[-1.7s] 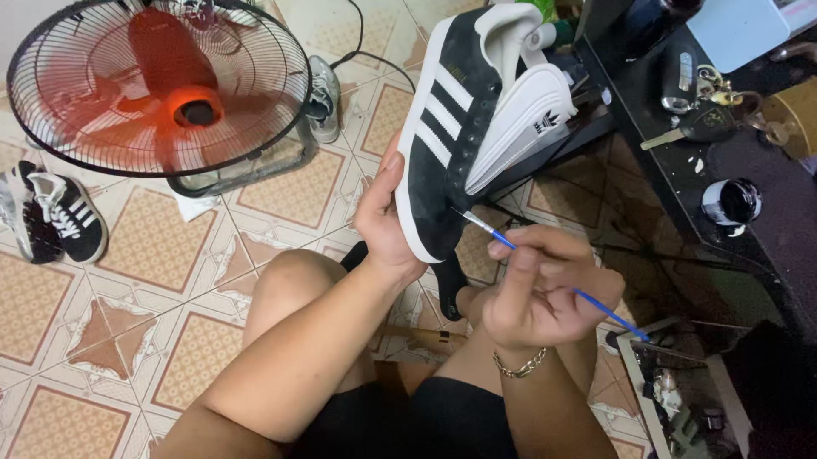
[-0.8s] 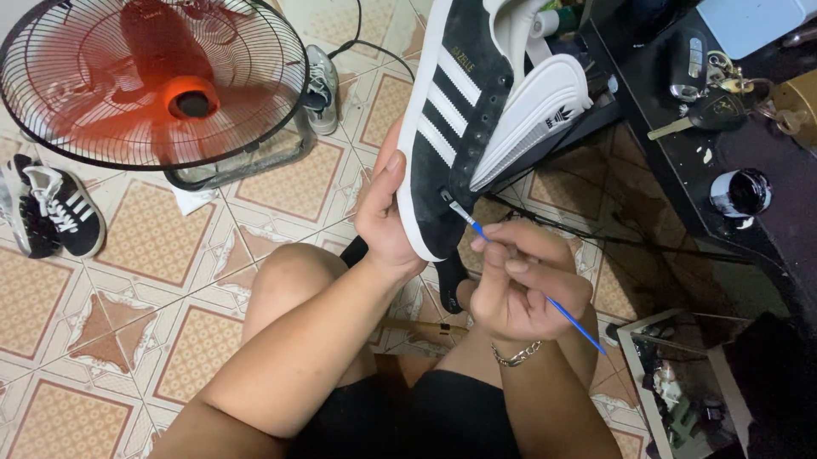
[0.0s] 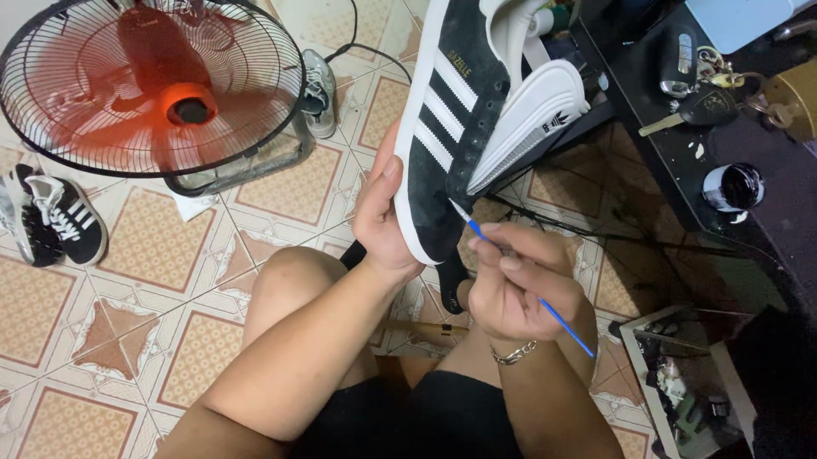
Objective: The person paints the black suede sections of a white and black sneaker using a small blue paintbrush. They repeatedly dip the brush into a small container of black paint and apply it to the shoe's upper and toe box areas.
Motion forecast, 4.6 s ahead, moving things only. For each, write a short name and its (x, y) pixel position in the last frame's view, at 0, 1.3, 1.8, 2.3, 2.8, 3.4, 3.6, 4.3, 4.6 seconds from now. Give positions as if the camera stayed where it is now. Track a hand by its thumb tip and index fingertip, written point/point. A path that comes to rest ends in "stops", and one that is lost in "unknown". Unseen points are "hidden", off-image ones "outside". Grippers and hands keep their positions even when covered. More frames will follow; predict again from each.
black and white unlaced sneaker: (474, 117) (480, 123) (479, 142) (489, 131) (473, 118) stops
small blue paintbrush: (521, 277) (726, 314) outside outside (555, 265) (541, 262) (542, 265) (544, 273) (542, 274)
left hand: (390, 163)/(418, 107) (397, 158)/(424, 109) (404, 160)/(436, 120) (407, 161)/(435, 121) (391, 160)/(421, 109) stops
right hand: (479, 244)/(517, 254) (734, 283)/(814, 289) outside outside (522, 236)/(552, 248) (508, 229)/(540, 244) (507, 231)/(540, 244) (504, 236)/(537, 247) (501, 236)/(533, 246)

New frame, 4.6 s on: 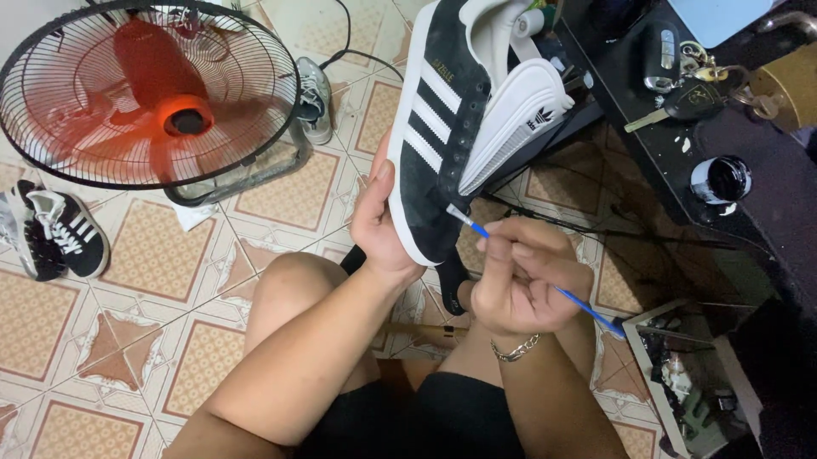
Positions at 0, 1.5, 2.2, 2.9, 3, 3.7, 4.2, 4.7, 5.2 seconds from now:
small blue paintbrush: (535, 270) outside (532, 269) (531, 266) (532, 268) (531, 264) (535, 267) (535, 270) outside
left hand: (382, 166)/(411, 114) (382, 159)/(414, 125) (386, 169)/(415, 121) (383, 171)/(412, 119) (383, 172)/(411, 120) (383, 170)/(413, 118) (386, 172)/(413, 119) (383, 170)/(412, 121) (377, 166)/(419, 138)
right hand: (493, 235)/(524, 243) outside (501, 245)/(532, 256) (497, 239)/(529, 250) (499, 239)/(531, 250) (495, 237)/(528, 251) (498, 237)/(532, 252) (497, 239)/(530, 251) outside

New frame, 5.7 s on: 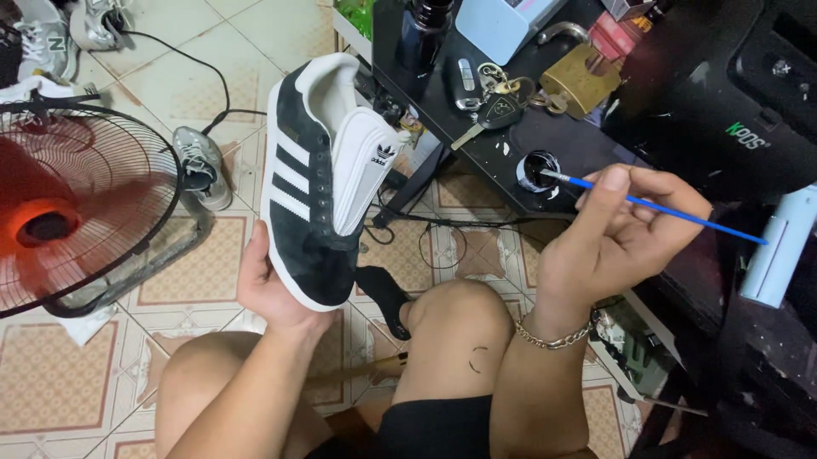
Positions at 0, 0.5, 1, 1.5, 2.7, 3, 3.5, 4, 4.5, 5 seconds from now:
small blue paintbrush: (652, 207) (614, 248) (422, 276) (413, 280) (412, 282) (416, 285) (423, 293) (679, 225) (664, 211) (497, 286)
left hand: (257, 225)/(292, 190) (269, 222)/(309, 190) (264, 225)/(288, 187) (260, 228)/(281, 178) (258, 229)/(281, 180) (262, 227)/(287, 180) (263, 225)/(298, 188) (262, 227)/(303, 191) stops
right hand: (620, 171)/(637, 185) (613, 220)/(621, 229) (389, 258)/(418, 255) (376, 263)/(406, 261) (377, 270)/(405, 266) (380, 266)/(408, 267) (385, 275)/(410, 270) (660, 190)/(675, 186) (626, 177)/(642, 183) (469, 255)/(482, 263)

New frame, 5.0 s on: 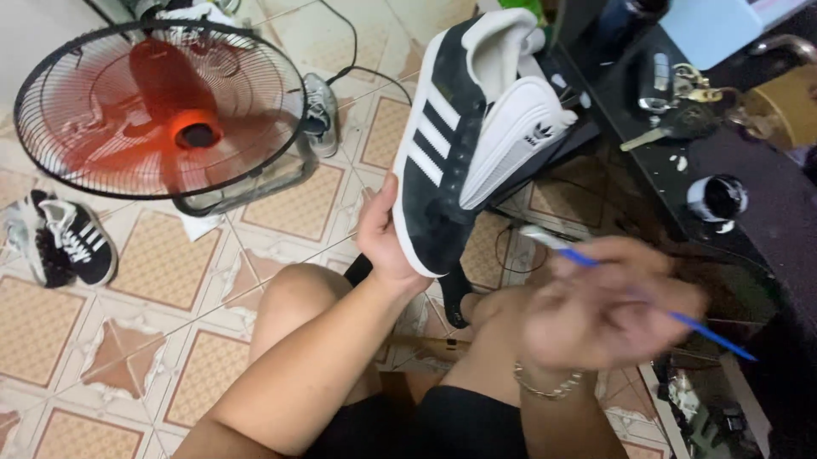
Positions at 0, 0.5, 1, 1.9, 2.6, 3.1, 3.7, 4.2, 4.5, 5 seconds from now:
small blue paintbrush: (638, 295) (533, 273) (536, 280) (534, 281) outside outside (551, 292) (544, 286) (542, 289) (545, 293)
left hand: (386, 177)/(432, 150) (389, 177)/(423, 141) (385, 176)/(424, 148) (387, 172)/(427, 148) (382, 174)/(427, 150) (384, 171)/(428, 148) (393, 182)/(421, 131) stops
right hand: (615, 253)/(624, 266) (498, 246)/(529, 248) (497, 252)/(526, 256) (489, 252)/(519, 251) outside outside (522, 269)/(549, 267) (511, 258)/(531, 255) (507, 264)/(534, 261) (506, 266)/(535, 265)

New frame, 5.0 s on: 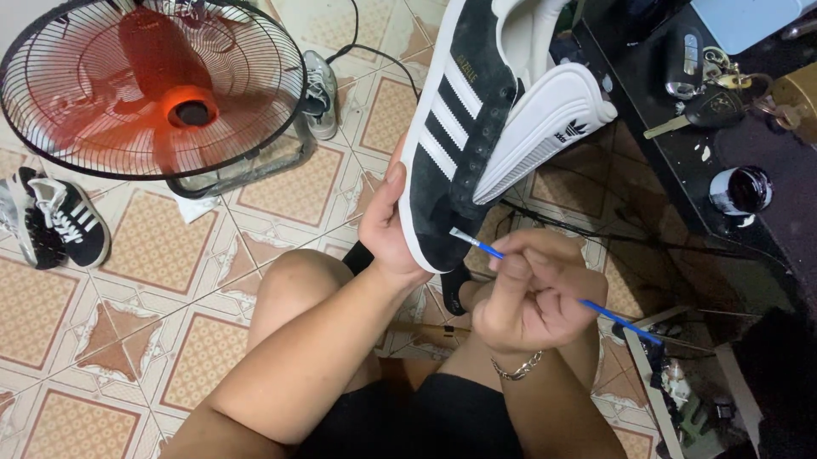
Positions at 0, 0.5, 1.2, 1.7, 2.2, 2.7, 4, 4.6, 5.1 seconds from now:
black and white unlaced sneaker: (481, 128) (472, 125) (460, 133) (477, 129) (476, 125) (475, 127) (463, 129) (469, 136) (467, 146)
small blue paintbrush: (554, 286) (628, 294) outside outside (554, 269) (541, 261) outside outside outside
left hand: (396, 169)/(429, 118) (386, 162)/(433, 137) (383, 158)/(428, 136) (396, 159)/(442, 140) (396, 160)/(441, 143) (394, 163)/(441, 147) (385, 160)/(429, 137) (393, 162)/(436, 140) (396, 167)/(441, 147)
right hand: (514, 258)/(543, 256) (607, 263)/(629, 266) outside outside (519, 244)/(545, 243) (508, 239)/(534, 238) outside outside outside

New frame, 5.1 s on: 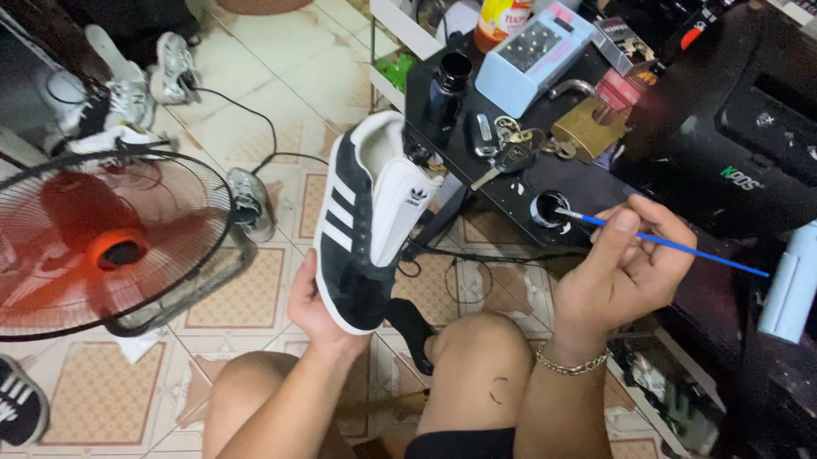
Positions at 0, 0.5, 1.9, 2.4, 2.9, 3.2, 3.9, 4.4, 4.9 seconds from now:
black and white unlaced sneaker: (366, 222) (368, 228) (373, 215) (372, 215) (371, 209) (366, 214) (364, 214) (359, 208) (358, 206)
small blue paintbrush: (661, 242) (654, 236) (435, 295) (439, 296) (434, 299) (595, 312) (681, 259) (454, 303) (441, 306)
right hand: (628, 214)/(637, 211) (619, 212)/(630, 202) (404, 288)/(423, 283) (410, 289)/(433, 287) (405, 289)/(425, 286) (578, 283)/(584, 290) (664, 222)/(668, 226) (430, 293)/(451, 291) (404, 293)/(429, 291)

